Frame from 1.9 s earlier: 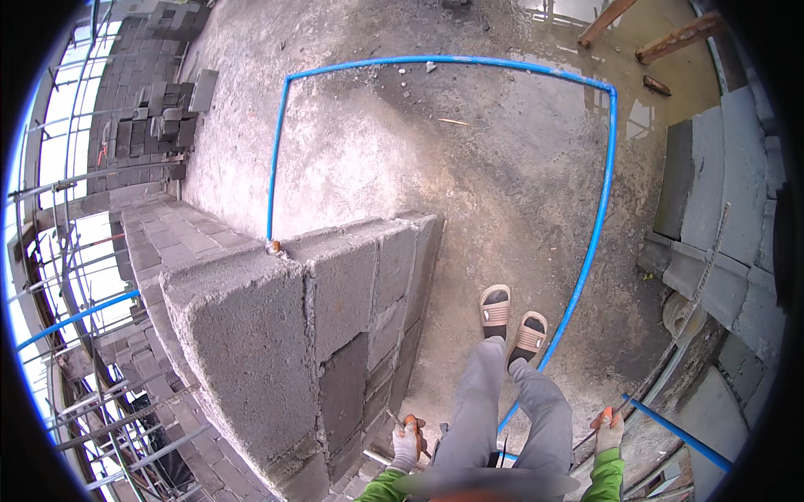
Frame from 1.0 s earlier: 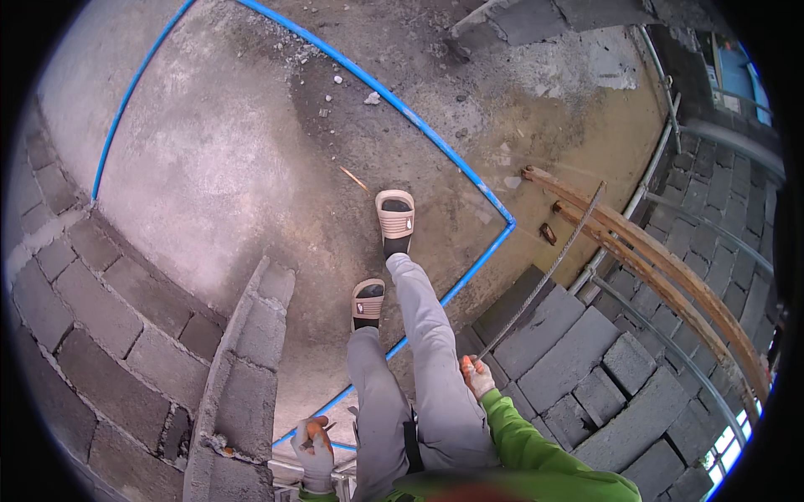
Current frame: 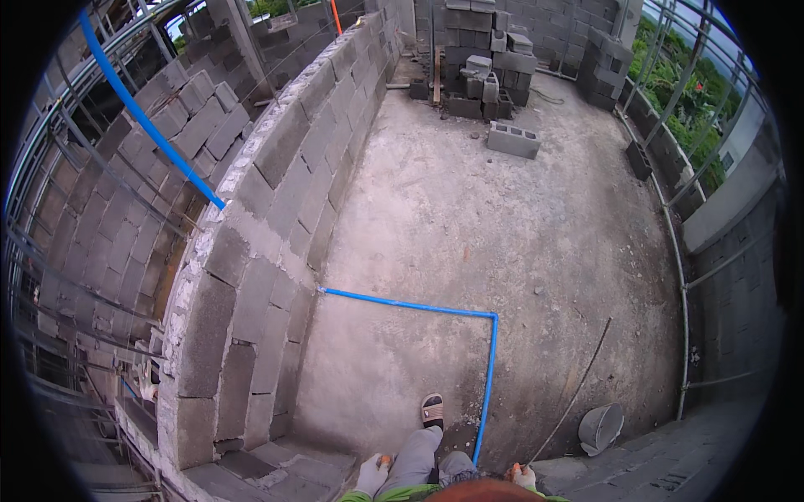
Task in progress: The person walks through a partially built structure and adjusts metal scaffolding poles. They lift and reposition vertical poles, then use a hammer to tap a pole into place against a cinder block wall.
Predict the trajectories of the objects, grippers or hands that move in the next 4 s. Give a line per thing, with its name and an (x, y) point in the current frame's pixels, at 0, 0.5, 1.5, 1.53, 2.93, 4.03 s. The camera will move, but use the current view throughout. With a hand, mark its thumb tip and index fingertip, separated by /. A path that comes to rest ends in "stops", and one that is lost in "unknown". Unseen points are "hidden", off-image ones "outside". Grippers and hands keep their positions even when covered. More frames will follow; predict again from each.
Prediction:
long steel rebar rod: (574, 397) (552, 290) (527, 158) (526, 155) (418, 1) outside
long steel rebar rod: (335, 419) (372, 321) (372, 42) (373, 42) (369, 38) hidden
left hand: (386, 460)/(385, 457) (374, 301)/(377, 298) (382, 40)/(385, 47) (383, 39)/(386, 46) (376, 39)/(378, 41) (361, 39)/(364, 42)
right hand: (515, 463)/(514, 469) (526, 360)/(526, 366) (515, 188)/(516, 192) (514, 186)/(515, 190) (421, 8)/(419, 10) outside

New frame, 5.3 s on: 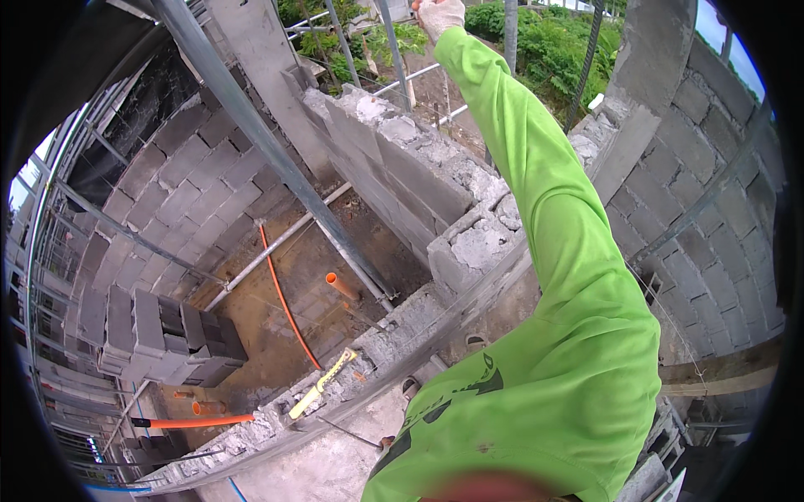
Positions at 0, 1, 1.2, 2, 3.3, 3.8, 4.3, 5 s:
long steel rebar rod: (425, 38) outside outside outside hidden (352, 291) (287, 182) (281, 173)
long steel rebar rod: (358, 437) hidden hidden (364, 417) (366, 458) outside outside (60, 407)
left hand: (393, 427)/(400, 431) (378, 350)/(384, 355) (383, 381)/(391, 385) (384, 419)/(392, 421) (364, 446)/(375, 445) outside/(245, 487) outside/(117, 484) unknown

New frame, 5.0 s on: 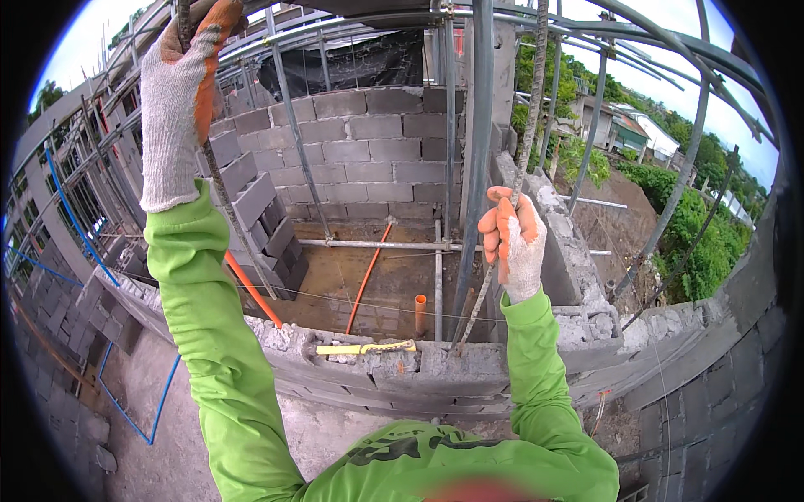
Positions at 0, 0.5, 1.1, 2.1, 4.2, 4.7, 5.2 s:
long steel rebar rod: (520, 176) (538, 176) (517, 167) (525, 166) (501, 259) (489, 206) (488, 207)
long steel rebar rod: (201, 132) (154, 126) (171, 191) (144, 179) hidden hidden hidden
left hand: (208, 35)/(199, 16) (143, 52)/(141, 44) (145, 82)/(151, 75) (130, 92)/(131, 100) unknown
right hand: (507, 201)/(492, 192) (530, 186)/(511, 177) (512, 172)/(493, 165) (516, 179)/(499, 168) (542, 188)/(529, 147) (487, 193)/(485, 158) (482, 193)/(483, 162)

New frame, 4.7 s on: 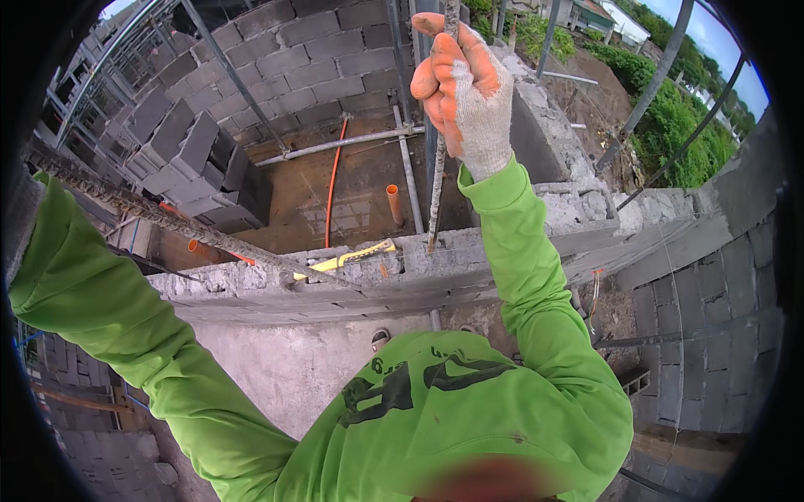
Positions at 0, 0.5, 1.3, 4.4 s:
long steel rebar rod: (447, 69) (446, 73) outside (726, 205)
long steel rebar rod: hidden hidden outside (407, 82)
right hand: (442, 52)/(432, 12) (436, 56)/(431, 20) (422, 51)/(411, 27) unknown

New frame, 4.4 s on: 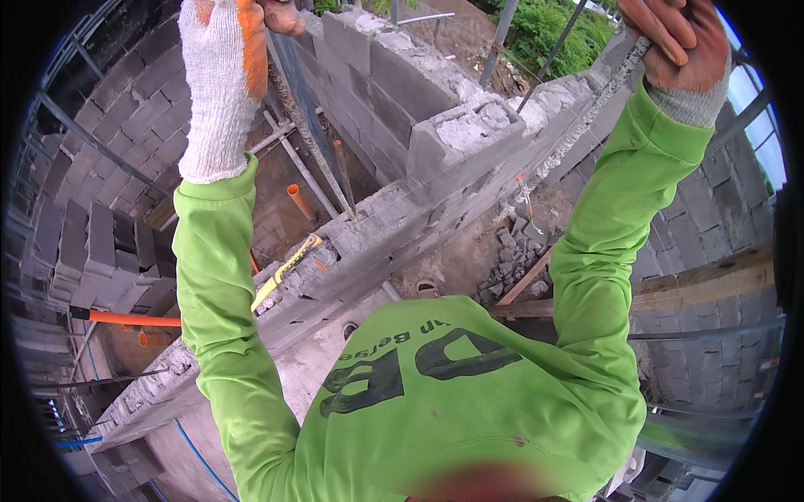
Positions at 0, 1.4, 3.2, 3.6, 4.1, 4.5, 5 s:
long steel rebar rod: (634, 60) (563, 366) outside outside outside outside outside
long steel rebar rod: (270, 56) (380, 70) hidden hidden hidden hidden hidden
left hand: outside (379, 33)/(403, 39) outside (400, 8)/(385, 16) (431, 47)/(423, 38) stops

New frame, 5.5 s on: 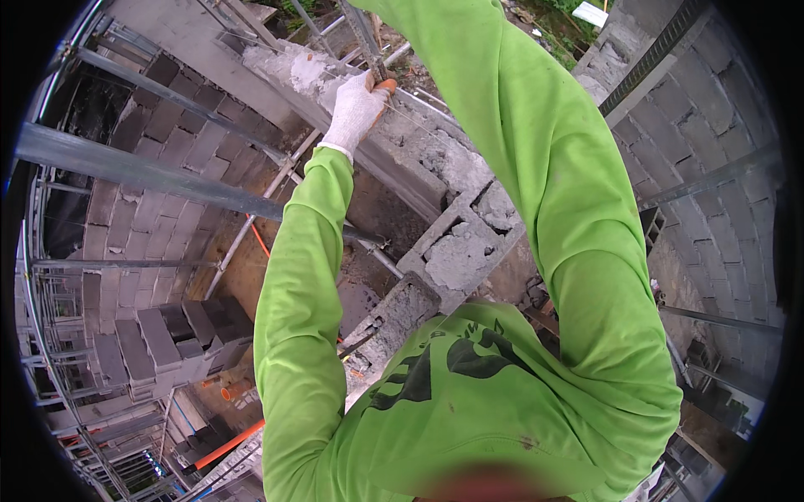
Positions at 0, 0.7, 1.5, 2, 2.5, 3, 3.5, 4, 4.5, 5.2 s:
long steel rebar rod: (357, 23) (336, 8) (350, 11) outside outside outside outside (344, 7) (345, 5) (352, 16)
left hand: (391, 85)/(380, 85) (380, 91)/(366, 100) (393, 86)/(388, 85) (394, 84)/(390, 81) (396, 79)/(380, 88) (396, 80)/(381, 82) (401, 89)/(379, 84) (384, 93)/(388, 82) (381, 95)/(382, 85) (384, 91)/(382, 77)

